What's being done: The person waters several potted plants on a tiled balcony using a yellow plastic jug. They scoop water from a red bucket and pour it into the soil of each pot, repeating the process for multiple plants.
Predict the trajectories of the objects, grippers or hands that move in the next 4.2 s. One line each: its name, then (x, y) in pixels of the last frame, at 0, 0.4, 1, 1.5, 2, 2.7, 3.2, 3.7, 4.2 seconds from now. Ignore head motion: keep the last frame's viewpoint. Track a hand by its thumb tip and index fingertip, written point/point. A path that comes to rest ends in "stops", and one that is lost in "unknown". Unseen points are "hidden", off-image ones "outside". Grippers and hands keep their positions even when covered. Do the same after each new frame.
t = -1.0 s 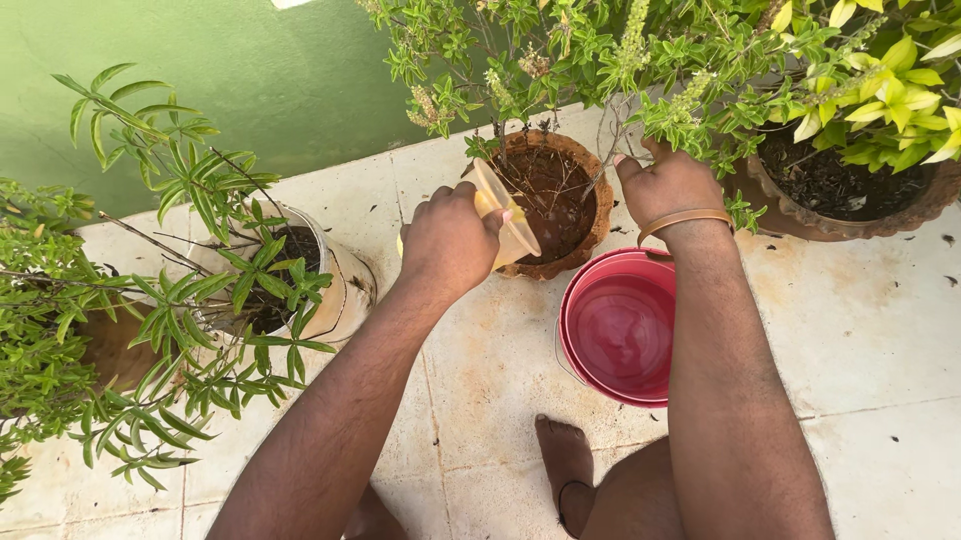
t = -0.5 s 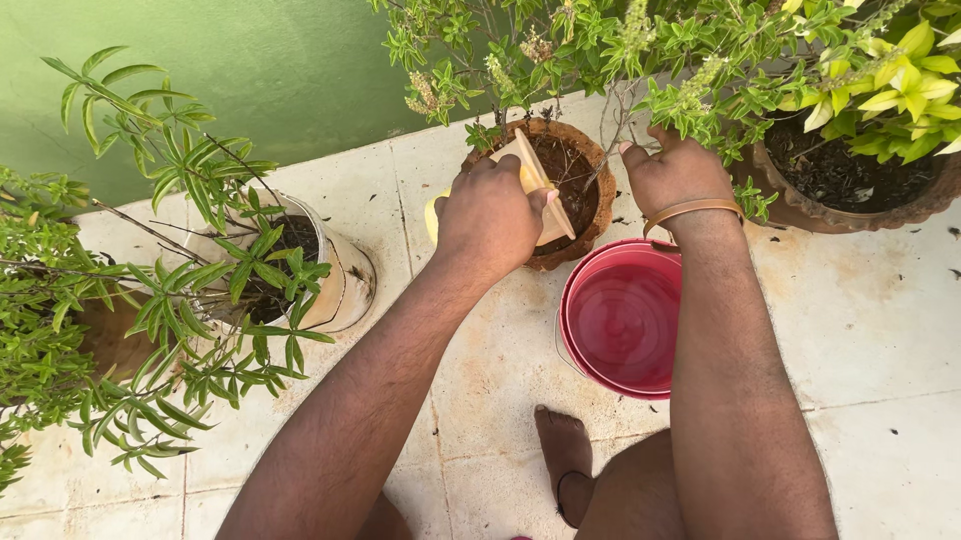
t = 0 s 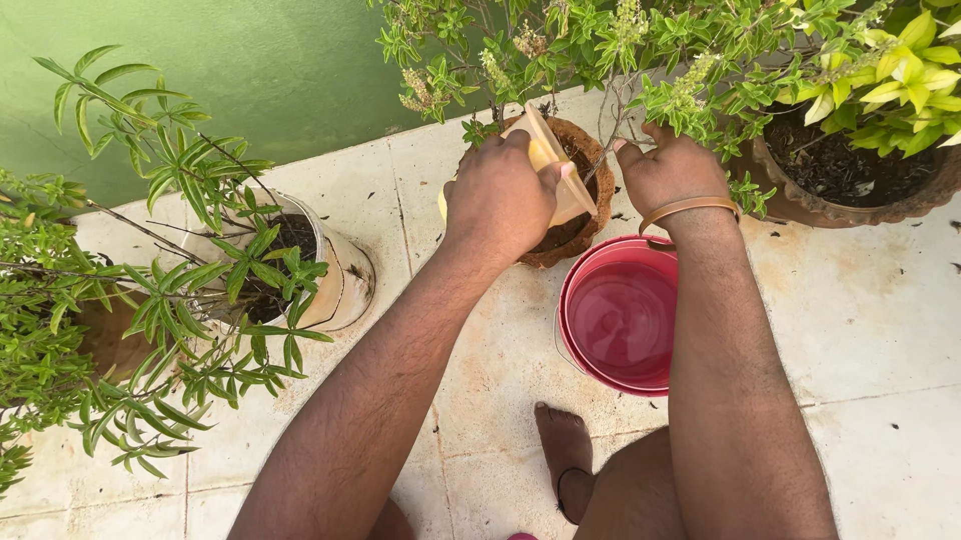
yellow plastic jug: (535, 171) (499, 212) (454, 219) (512, 212) (522, 191) (501, 245) (566, 169) (539, 211) (517, 234)
left hand: (557, 171)/(521, 155) (482, 185)/(484, 191) (487, 253)/(482, 219) (401, 334)/(400, 321) (296, 316)/(269, 285) (373, 337)/(359, 295) stops
right hand: (618, 145)/(649, 126) (589, 159)/(592, 163) (465, 209)/(484, 238) (511, 201)/(531, 185) (523, 174)/(543, 166) (526, 209)/(535, 226) (548, 106)/(591, 109) (558, 184)/(567, 193) (514, 180)/(530, 192)

